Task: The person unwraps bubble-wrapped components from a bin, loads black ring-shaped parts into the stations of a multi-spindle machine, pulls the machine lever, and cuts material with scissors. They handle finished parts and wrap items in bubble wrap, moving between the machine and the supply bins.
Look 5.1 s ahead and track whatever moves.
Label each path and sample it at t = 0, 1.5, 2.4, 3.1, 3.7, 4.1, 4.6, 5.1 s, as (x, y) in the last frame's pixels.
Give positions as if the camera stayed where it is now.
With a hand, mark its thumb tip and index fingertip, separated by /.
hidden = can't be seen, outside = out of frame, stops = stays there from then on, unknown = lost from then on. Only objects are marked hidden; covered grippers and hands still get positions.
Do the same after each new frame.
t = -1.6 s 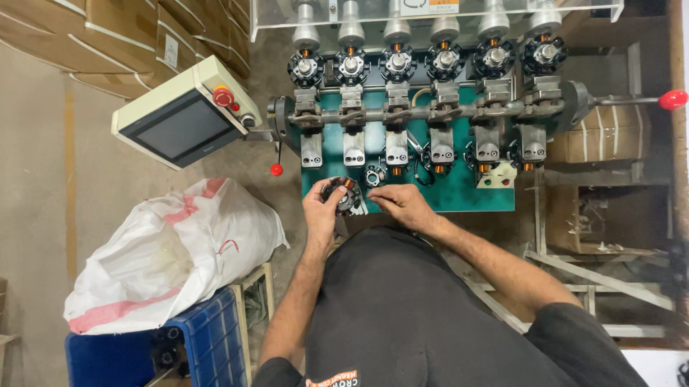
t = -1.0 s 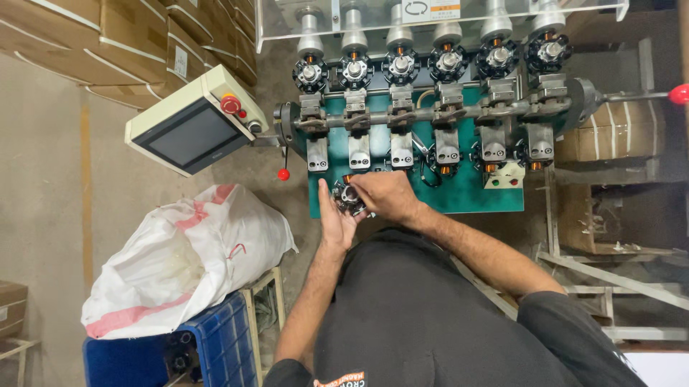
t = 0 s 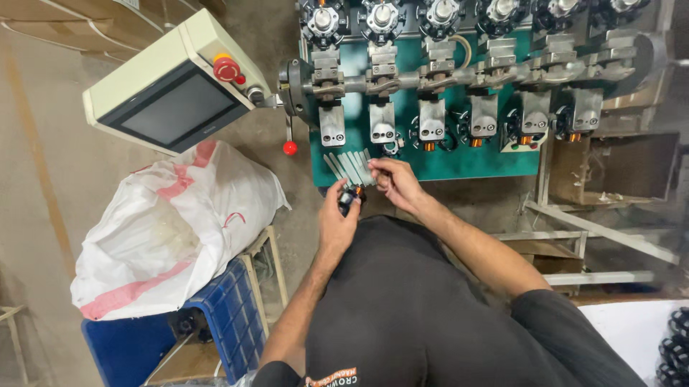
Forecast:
black stator ring with copper coil: (350, 198) (393, 144) hidden (398, 140) stops
black stator ring with copper coil: (430, 139) (430, 139) (428, 170) (436, 191) (450, 207) (410, 169) (349, 197) (382, 185)
white tape strip: (363, 167) hidden hidden hidden hidden hidden (376, 166) (388, 173)
left hand: (355, 200)/(343, 183) (389, 124)/(390, 128) (412, 147)/(404, 141) (397, 159)/(397, 155) (392, 150)/(406, 164) (391, 157)/(388, 151) (345, 190)/(344, 188) (379, 177)/(371, 160)
right hand: (374, 162)/(372, 167) (403, 141)/(399, 137) (424, 137)/(403, 153) (420, 163)/(413, 156) (418, 167)/(417, 157) (412, 186)/(413, 183) (378, 168)/(381, 173) (403, 182)/(407, 188)

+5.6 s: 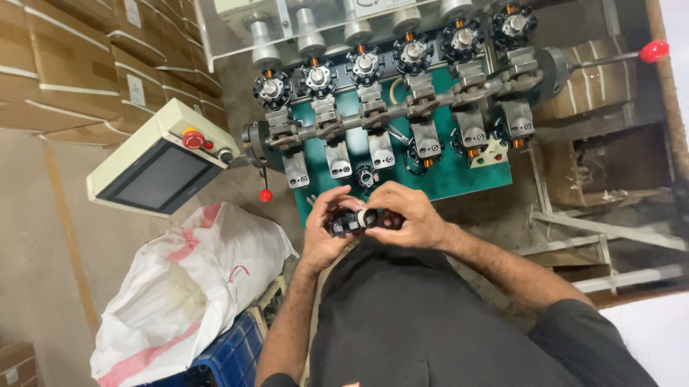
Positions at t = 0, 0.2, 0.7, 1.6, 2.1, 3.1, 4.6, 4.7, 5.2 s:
black stator ring with copper coil: (351, 223) (363, 245) (369, 177) (665, 380) hidden hidden hidden hidden hidden
black stator ring with copper coil: (424, 155) (424, 155) (424, 155) (414, 159) (418, 154) (372, 191) (323, 241) (328, 239) (353, 219)
white tape strip: (362, 218) (364, 243) hidden hidden hidden hidden hidden hidden hidden
left hand: (357, 231)/(348, 192) (361, 249)/(373, 218) (377, 164)/(371, 148) (380, 146)/(393, 143) (391, 130)/(405, 130) (374, 180)/(375, 180) (327, 234)/(324, 230) (335, 238)/(325, 227) (353, 215)/(357, 200)
right hand: (373, 233)/(372, 210) (372, 252)/(376, 236) (362, 174)/(368, 184) outside/(674, 385) (458, 194)/(451, 200) (405, 191)/(403, 192) (357, 206)/(359, 211) (351, 198)/(351, 204) (375, 207)/(379, 207)

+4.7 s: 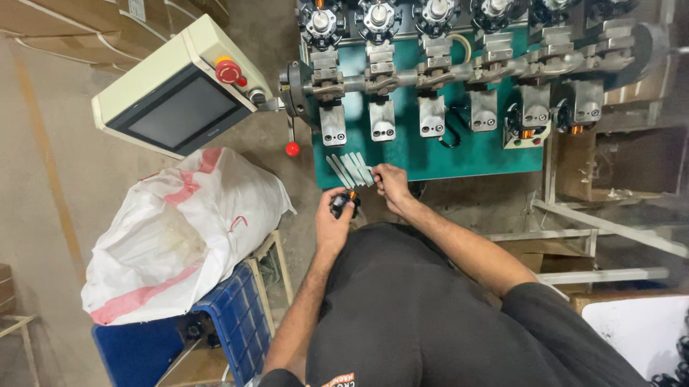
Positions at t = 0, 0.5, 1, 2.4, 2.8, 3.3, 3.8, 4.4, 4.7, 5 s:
black stator ring with copper coil: (344, 204) (385, 189) (397, 195) (392, 145) stops
black stator ring with copper coil: (525, 121) (525, 121) (525, 121) (478, 154) (434, 156) (408, 184) (389, 175) (401, 192) (381, 162) (383, 165)
white tape strip: (365, 167) (389, 178) (398, 189) hidden hidden hidden hidden hidden hidden hidden
left hand: (350, 203)/(342, 191) (383, 184)/(389, 168) (397, 200)/(401, 159) (470, 162)/(467, 144) (415, 170)/(428, 141) (407, 173)/(403, 170) (390, 164)/(383, 155) (400, 169)/(408, 158) (370, 154)/(361, 139) (363, 149)/(374, 137)
right hand: (372, 163)/(372, 170) (408, 179)/(411, 179) (411, 201)/(413, 184) (473, 129)/(469, 144) (435, 150)/(428, 162) (416, 155)/(410, 149) (407, 156)/(391, 149) (395, 149)/(389, 143) (406, 139)/(398, 136) (398, 148)/(393, 145)

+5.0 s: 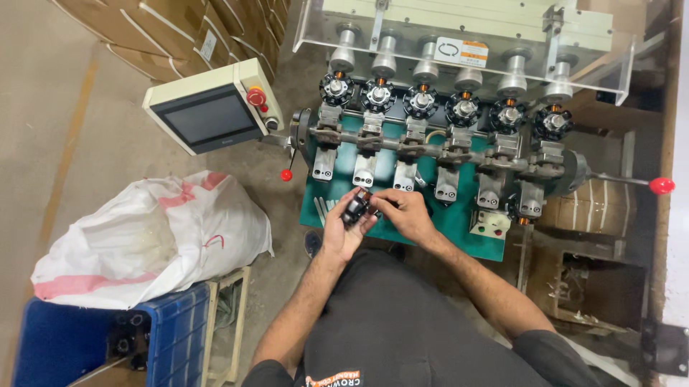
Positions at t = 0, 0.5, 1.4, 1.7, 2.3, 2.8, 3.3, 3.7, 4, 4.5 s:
black stator ring with copper coil: (357, 209) (365, 205) (325, 237) (336, 226) (368, 221) (377, 225) (378, 216) (379, 209) stops
black stator ring with copper coil: (523, 211) (523, 211) (523, 211) (523, 211) (523, 211) (523, 211) (523, 211) (532, 222) (519, 225) (418, 235)
white tape strip: hidden hidden (344, 218) (356, 225) (374, 221) hidden hidden hidden hidden hidden
left hand: (347, 195)/(359, 189) (362, 201)/(363, 200) (331, 245)/(326, 228) (346, 231)/(341, 213) (371, 233)/(371, 204) (378, 222)/(374, 210) (405, 221)/(406, 210) (506, 202)/(507, 200) (504, 194)/(500, 199) (415, 242)/(419, 221)
right hand: (375, 202)/(372, 199) (367, 228)/(365, 222) (353, 219)/(352, 223) (366, 231)/(374, 240) (384, 236)/(388, 214) (382, 225)/(384, 227) (449, 245)/(444, 241) (539, 226)/(512, 225) (520, 220)/(501, 224) (416, 218)/(416, 236)

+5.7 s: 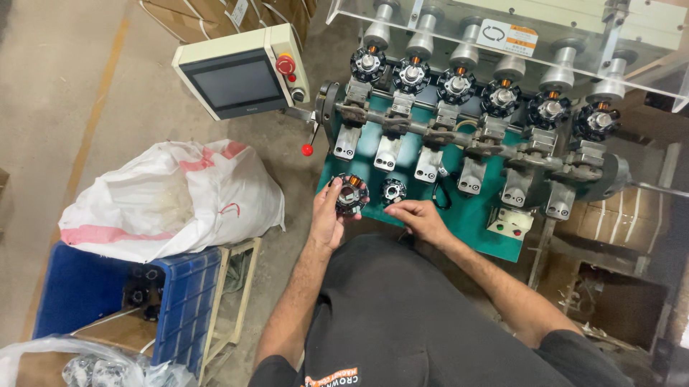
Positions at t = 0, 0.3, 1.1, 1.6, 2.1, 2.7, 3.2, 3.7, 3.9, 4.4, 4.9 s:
black stator ring with copper coil: (350, 195) (361, 201) (361, 209) (347, 183) (318, 194) (332, 210) (364, 202) (380, 227) (388, 224) (403, 200) (498, 319)
white tape strip: hidden hidden hidden hidden (359, 203) (335, 198) (368, 199) (379, 232) hidden hidden hidden
left hand: (336, 179)/(351, 179) (352, 185)/(361, 184) (355, 191)/(366, 194) (358, 180)/(357, 169) (324, 196)/(324, 191) (340, 227)/(332, 200) (360, 206)/(369, 196) (374, 236)/(389, 217) (389, 229)/(392, 219) (406, 193)/(400, 181) (420, 235)/(418, 235)
right hand: (392, 212)/(386, 211) (392, 218)/(394, 168) (375, 186)/(371, 180) (371, 194)/(366, 186) (362, 215)/(360, 220) (353, 206)/(353, 215) (386, 196)/(393, 199) (383, 245)/(388, 233) (394, 230)/(397, 227) (403, 188)/(411, 201) (491, 301)/(485, 303)

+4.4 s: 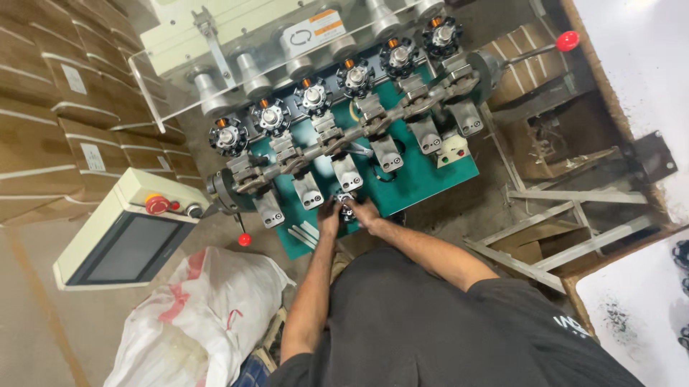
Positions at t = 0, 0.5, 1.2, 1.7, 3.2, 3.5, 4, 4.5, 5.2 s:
black stator ring with copper coil: (346, 206) (476, 232) (684, 343) hidden hidden hidden hidden hidden hidden
left hand: (346, 193)/(335, 186) (385, 214)/(385, 212) (410, 190)/(408, 189) (350, 216)/(349, 223) outside outside outside outside outside
right hand: (340, 193)/(357, 193) (477, 220)/(473, 225) (674, 331)/(672, 332) (466, 172)/(460, 173) outside outside outside outside outside

